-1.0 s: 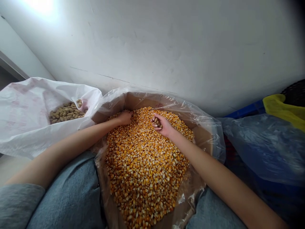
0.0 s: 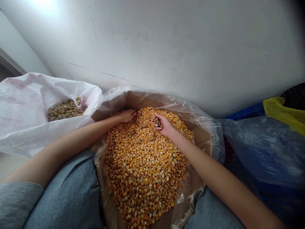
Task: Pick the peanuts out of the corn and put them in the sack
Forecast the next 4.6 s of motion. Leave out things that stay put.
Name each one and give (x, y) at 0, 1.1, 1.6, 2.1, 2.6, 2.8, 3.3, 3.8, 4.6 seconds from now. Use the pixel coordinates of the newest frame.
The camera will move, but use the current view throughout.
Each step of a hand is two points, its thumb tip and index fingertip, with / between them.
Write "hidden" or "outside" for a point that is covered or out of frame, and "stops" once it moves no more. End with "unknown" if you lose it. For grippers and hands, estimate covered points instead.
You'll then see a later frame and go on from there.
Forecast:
handful of peanuts in shells: (157, 122) (159, 120) (159, 121) (158, 121) (157, 121) (159, 120) (163, 117) (159, 122) (156, 123)
left hand: (138, 113)/(138, 112) (137, 117)/(137, 114) (138, 116)/(137, 115) (140, 116)/(140, 111) (143, 118)/(149, 115) (146, 113)/(153, 116) (148, 124)/(150, 119) (151, 117)/(150, 117) (151, 113)/(151, 113)
right hand: (155, 115)/(156, 119) (157, 113)/(157, 116) (157, 114)/(157, 117) (156, 113)/(156, 117) (155, 114)/(155, 117) (158, 112)/(158, 115) (162, 109)/(162, 112) (157, 114)/(156, 116) (154, 113)/(152, 117)

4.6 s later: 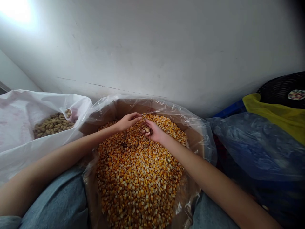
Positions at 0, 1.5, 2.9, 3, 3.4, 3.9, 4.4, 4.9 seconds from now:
left hand: (141, 120)/(142, 120) (144, 119)/(144, 119) (143, 134)/(142, 132) (144, 130)/(142, 129) (142, 123)/(141, 123) (136, 146)/(137, 146) (145, 127)/(145, 126) (126, 139)/(125, 136)

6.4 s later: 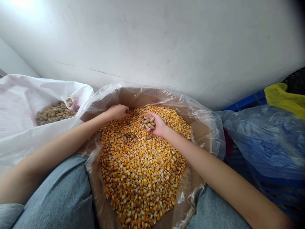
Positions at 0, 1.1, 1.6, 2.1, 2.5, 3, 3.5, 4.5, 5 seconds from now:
handful of peanuts in shells: (149, 123) (148, 123) (150, 120) (150, 120) (149, 120) (147, 126) (153, 116) (148, 127) (149, 122)
left hand: (132, 115)/(130, 113) (138, 114)/(137, 114) (133, 141)/(137, 140) (135, 134)/(138, 134) (134, 137)/(136, 137) (146, 123)/(148, 121) (143, 123)/(139, 125) (146, 121)/(148, 116) (131, 133)/(131, 132)
right hand: (148, 112)/(141, 116) (147, 113)/(140, 117) (150, 110)/(145, 114) (149, 111)/(143, 114) (149, 111)/(143, 114) (144, 114)/(140, 120) (155, 106)/(150, 109) (145, 114)/(140, 120) (150, 111)/(142, 116)

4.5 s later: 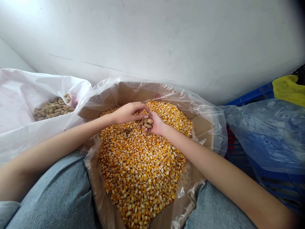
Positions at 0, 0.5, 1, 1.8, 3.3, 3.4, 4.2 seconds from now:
left hand: (145, 116)/(147, 112) (130, 129)/(130, 128) (135, 128)/(136, 127) (136, 112)/(133, 112) (133, 126)/(131, 123) (131, 132)/(130, 129) (139, 117)/(140, 116)

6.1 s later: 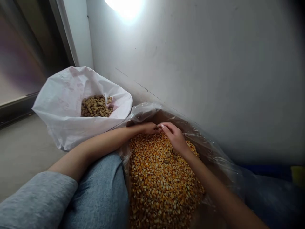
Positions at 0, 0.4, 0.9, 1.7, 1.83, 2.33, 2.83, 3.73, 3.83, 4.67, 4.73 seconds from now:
small handful of peanuts in shells: hidden hidden hidden (164, 147) (163, 145) (163, 146) (163, 147) (158, 133) (158, 130) (155, 121) (155, 121)
right hand: (163, 127)/(158, 126) (173, 162)/(170, 158) (177, 151)/(174, 148) (179, 155)/(178, 154) (178, 157)/(179, 157) (179, 153)/(178, 151) (174, 150)/(174, 149) (165, 127)/(162, 127) (164, 125)/(162, 125) (165, 115)/(163, 116) (165, 115)/(162, 118)

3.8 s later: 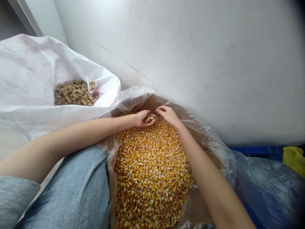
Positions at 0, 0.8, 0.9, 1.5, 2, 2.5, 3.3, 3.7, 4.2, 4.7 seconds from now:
small handful of peanuts in shells: (150, 118) (146, 109) stops
left hand: (151, 112)/(155, 114) (147, 103)/(150, 103) stops
right hand: (157, 112)/(154, 112) (156, 100)/(154, 101) (156, 101)/(154, 104) (141, 117)/(142, 114) (139, 113)/(137, 111) (140, 115)/(138, 115) (142, 122)/(143, 126) (160, 107)/(159, 112) (150, 125)/(151, 127) (148, 184)/(145, 177)

